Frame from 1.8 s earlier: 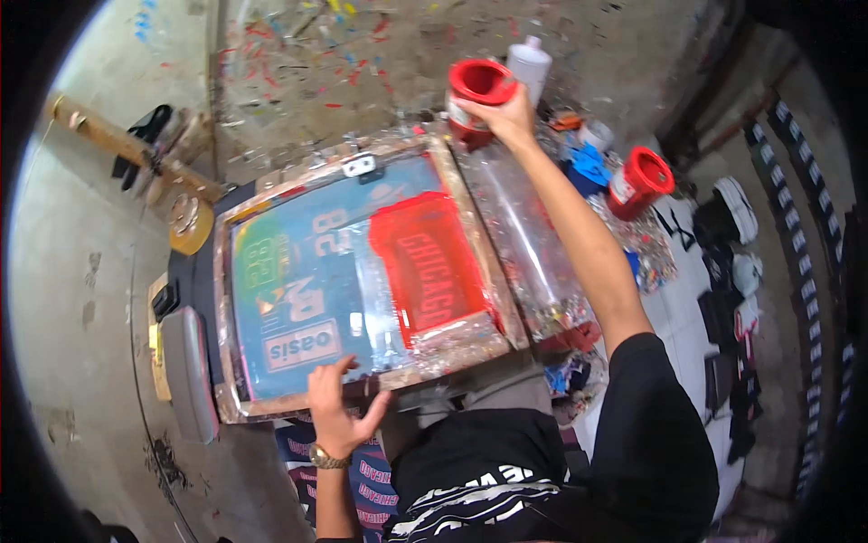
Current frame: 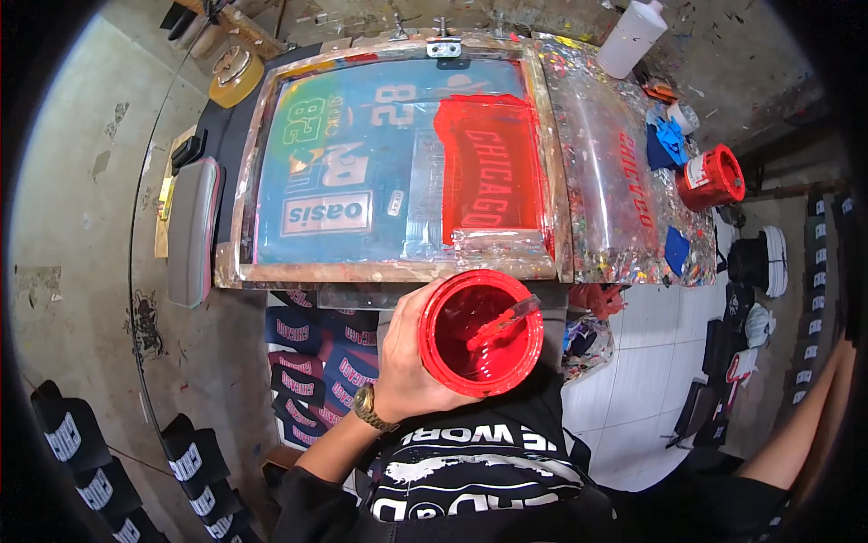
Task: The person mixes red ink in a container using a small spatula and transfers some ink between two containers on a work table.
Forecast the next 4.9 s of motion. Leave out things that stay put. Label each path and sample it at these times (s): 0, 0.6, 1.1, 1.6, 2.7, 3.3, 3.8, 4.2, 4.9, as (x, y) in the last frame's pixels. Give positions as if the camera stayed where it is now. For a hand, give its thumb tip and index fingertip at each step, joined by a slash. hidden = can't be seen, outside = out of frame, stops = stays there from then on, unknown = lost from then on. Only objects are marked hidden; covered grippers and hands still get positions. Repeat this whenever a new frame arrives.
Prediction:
red ink can: (480, 333) (475, 340) (340, 272) (328, 203) (300, 200) stops
red ink can: (711, 178) (711, 178) (711, 178) (715, 184) (308, 310) (272, 290) (268, 266) (244, 247) (256, 211)
ink-coated metal spoon: (502, 322) (495, 333) (363, 231) (333, 181) stops
ink-crusted metal spoon: hidden hidden hidden hidden (331, 318) (254, 266) (259, 260) (244, 207) (255, 153)
left hand: (488, 380)/(446, 282) (483, 388)/(448, 287) (388, 320)/(344, 256) (382, 222)/(306, 186) (329, 344)/(233, 275) (294, 303)/(208, 266) (295, 275)/(222, 249) (276, 255)/(189, 235) (298, 212)/(228, 209)

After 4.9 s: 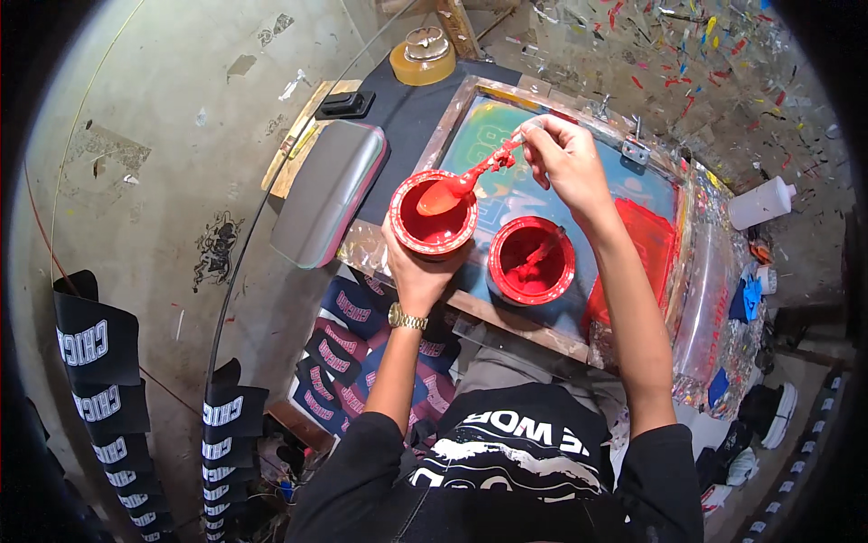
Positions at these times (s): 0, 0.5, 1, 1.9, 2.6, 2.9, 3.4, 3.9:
ink-coated metal spoon: (538, 255) (538, 255) (538, 255) (530, 243) (550, 229) (549, 221) stops
ink-crusted metal spoon: (475, 174) (471, 167) (454, 168) (439, 169) stops
left hand: (472, 239)/(401, 199) (472, 252)/(410, 203) (464, 137)/(463, 131) (436, 139)/(436, 134) stops
right hand: (524, 121)/(514, 137) (486, 102)/(496, 121) (450, 100)/(458, 123) (548, 217)/(551, 219) (587, 158)/(579, 162) (578, 151)/(572, 155) (572, 152)/(566, 157) (571, 152)/(565, 157)

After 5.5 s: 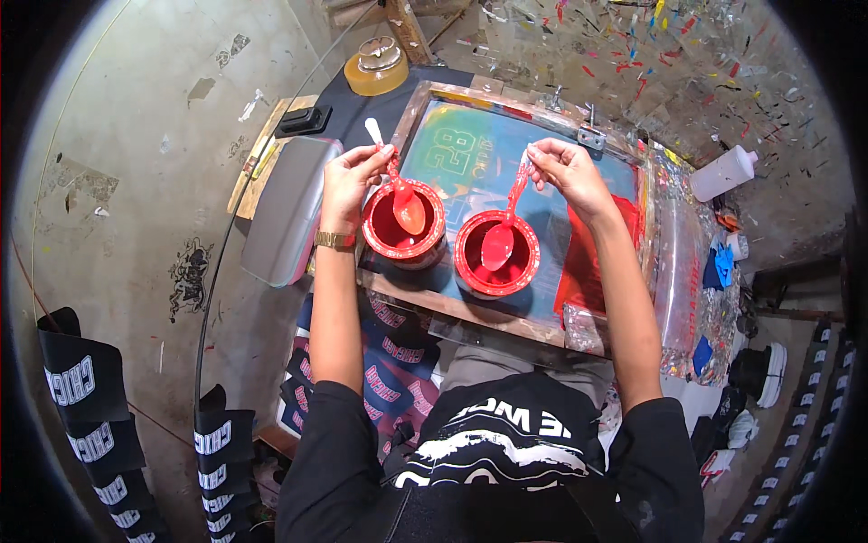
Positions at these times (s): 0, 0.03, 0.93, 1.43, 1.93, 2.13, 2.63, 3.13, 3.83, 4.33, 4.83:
ink-coated metal spoon: (511, 212) (512, 212) (509, 222) (506, 260) (500, 256) (505, 258) (500, 251) (513, 222) (516, 217) (509, 235) (503, 243)
left hand: (387, 146)/(389, 145) (387, 146)/(389, 145) (384, 146)/(384, 143) (381, 161)/(378, 153) (383, 166)/(379, 156) (383, 163)/(378, 152) (381, 159)/(380, 149) (384, 151)/(384, 143) (383, 147)/(386, 139) (387, 153)/(387, 143) (391, 162)/(390, 151)
right hand: (528, 148)/(523, 152) (529, 148)/(523, 152) (532, 158)/(522, 161) (518, 253)/(505, 237) (515, 257)/(501, 239) (515, 255)/(501, 238) (510, 240)/(503, 228) (537, 153)/(530, 159) (542, 144)/(533, 152) (520, 226)/(508, 209) (515, 239)/(501, 223)

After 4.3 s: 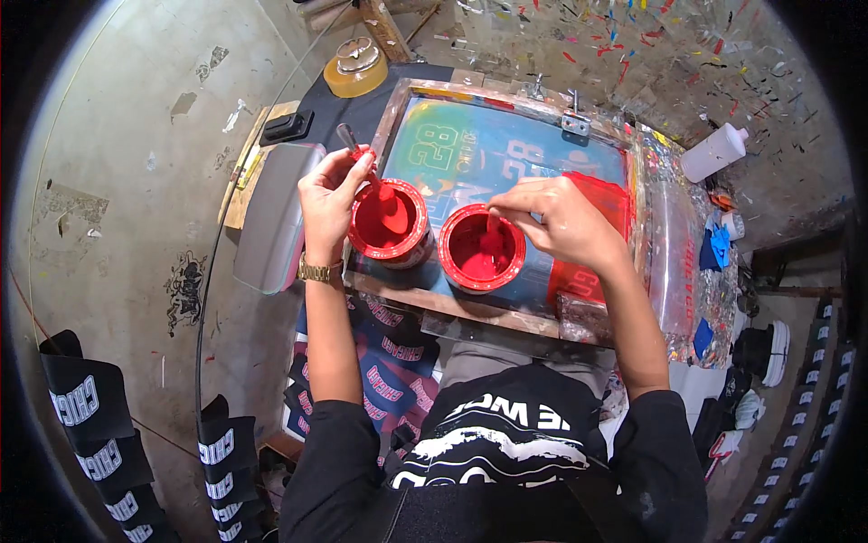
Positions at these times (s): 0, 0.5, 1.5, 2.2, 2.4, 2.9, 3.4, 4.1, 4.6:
red ink can: (391, 223) (391, 223) (391, 223) (391, 223) (391, 223) (387, 220) (399, 232) (430, 230) (443, 223)
ink-coated metal spoon: (492, 228) (487, 237) (484, 242) (486, 249) (493, 240) (496, 237) hidden hidden hidden
ink-crusted metal spoon: (373, 179) (369, 177) (371, 189) (374, 203) (371, 197) (382, 204) (417, 230) (458, 234) (475, 248)
left hand: (366, 154)/(365, 145) (370, 164)/(369, 153) (380, 187)/(374, 176) (382, 195)/(375, 186) (380, 192)/(370, 177) (423, 253)/(362, 198) (425, 254)/(347, 192) (451, 255)/(368, 182) (454, 244)/(380, 181)
right hand: (503, 219)/(490, 202) (499, 232)/(484, 217) (499, 234)/(489, 222) (502, 240)/(491, 226) (504, 233)/(495, 220) (494, 211)/(494, 184) (431, 232)/(442, 196) (484, 255)/(468, 228) (504, 288)/(489, 253)

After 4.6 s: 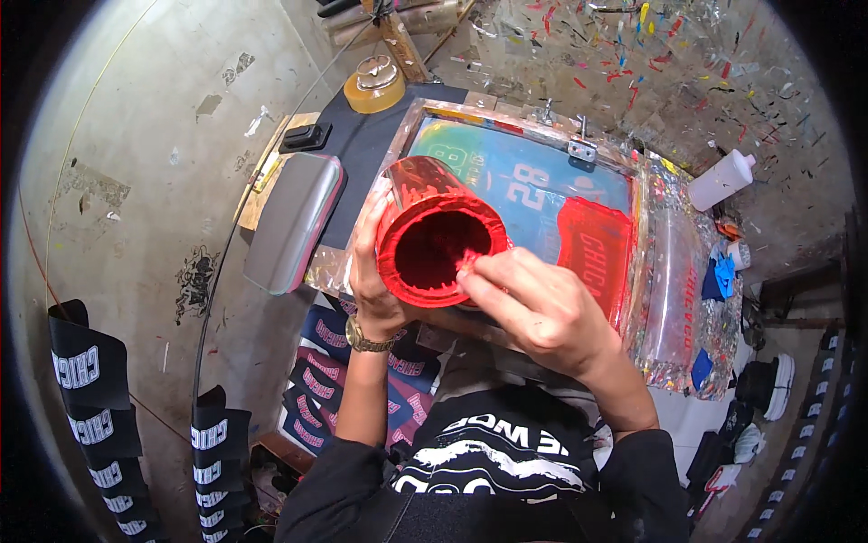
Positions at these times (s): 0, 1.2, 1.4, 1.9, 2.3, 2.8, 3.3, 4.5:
red ink can: (438, 238) (464, 231) (462, 230) (470, 222) (471, 218) (469, 211) (477, 205) (470, 197)
ink-crusted metal spoon: (465, 262) (480, 234) (473, 260) (487, 230) (490, 234) (485, 240) (506, 218) (502, 228)
left hand: (451, 259)/(384, 195) (472, 254)/(409, 183) (474, 258)/(406, 183) (486, 258)/(412, 168) (486, 252)/(416, 166) (487, 244)/(417, 159) (490, 235)/(423, 150) (489, 233)/(412, 144)
right hand: (490, 303)/(476, 268) (501, 297)/(485, 251) (506, 314)/(481, 270) (510, 294)/(493, 254) (517, 301)/(498, 255) (518, 300)/(496, 253) (528, 282)/(516, 244) (531, 284)/(509, 237)

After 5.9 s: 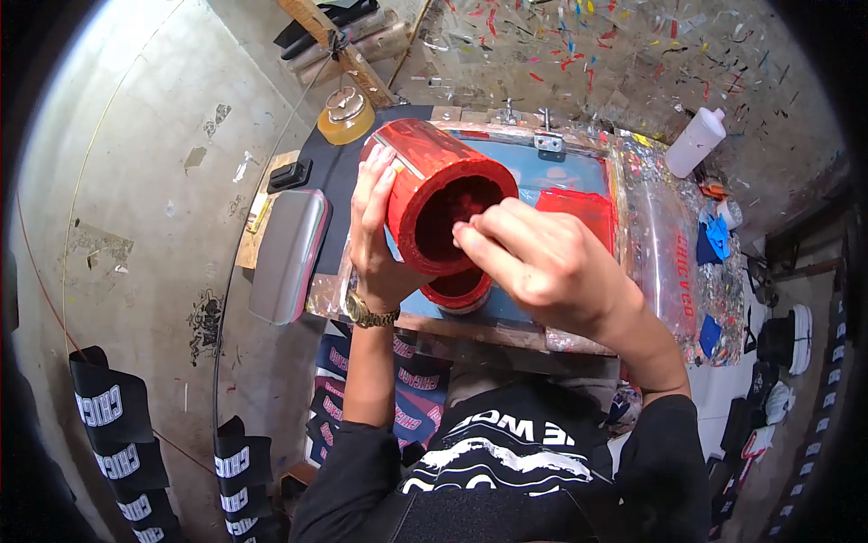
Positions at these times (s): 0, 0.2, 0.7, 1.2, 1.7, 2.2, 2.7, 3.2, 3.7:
red ink can: (441, 198) (435, 196) (423, 196) (414, 194) (403, 196) (391, 218) (367, 217) (357, 228) (357, 230)
ink-crusted metal spoon: (458, 221) (453, 205) (431, 193) (444, 205) (452, 192) (456, 213) (486, 225) (501, 254) (501, 256)
left hand: (461, 227)/(390, 166) (460, 226)/(390, 161) (447, 226)/(382, 159) (436, 223)/(392, 159) (425, 227)/(372, 164) (422, 247)/(353, 186) (396, 245)/(324, 197) (388, 261)/(317, 212) (389, 264)/(318, 214)
right hand: (489, 252)/(468, 226) (470, 219)/(462, 200) (440, 198)/(444, 198) (458, 186)/(454, 215) (492, 168)/(474, 186) (525, 181)/(511, 199) (567, 194)/(550, 199) (577, 223)/(564, 227) (573, 224)/(563, 230)

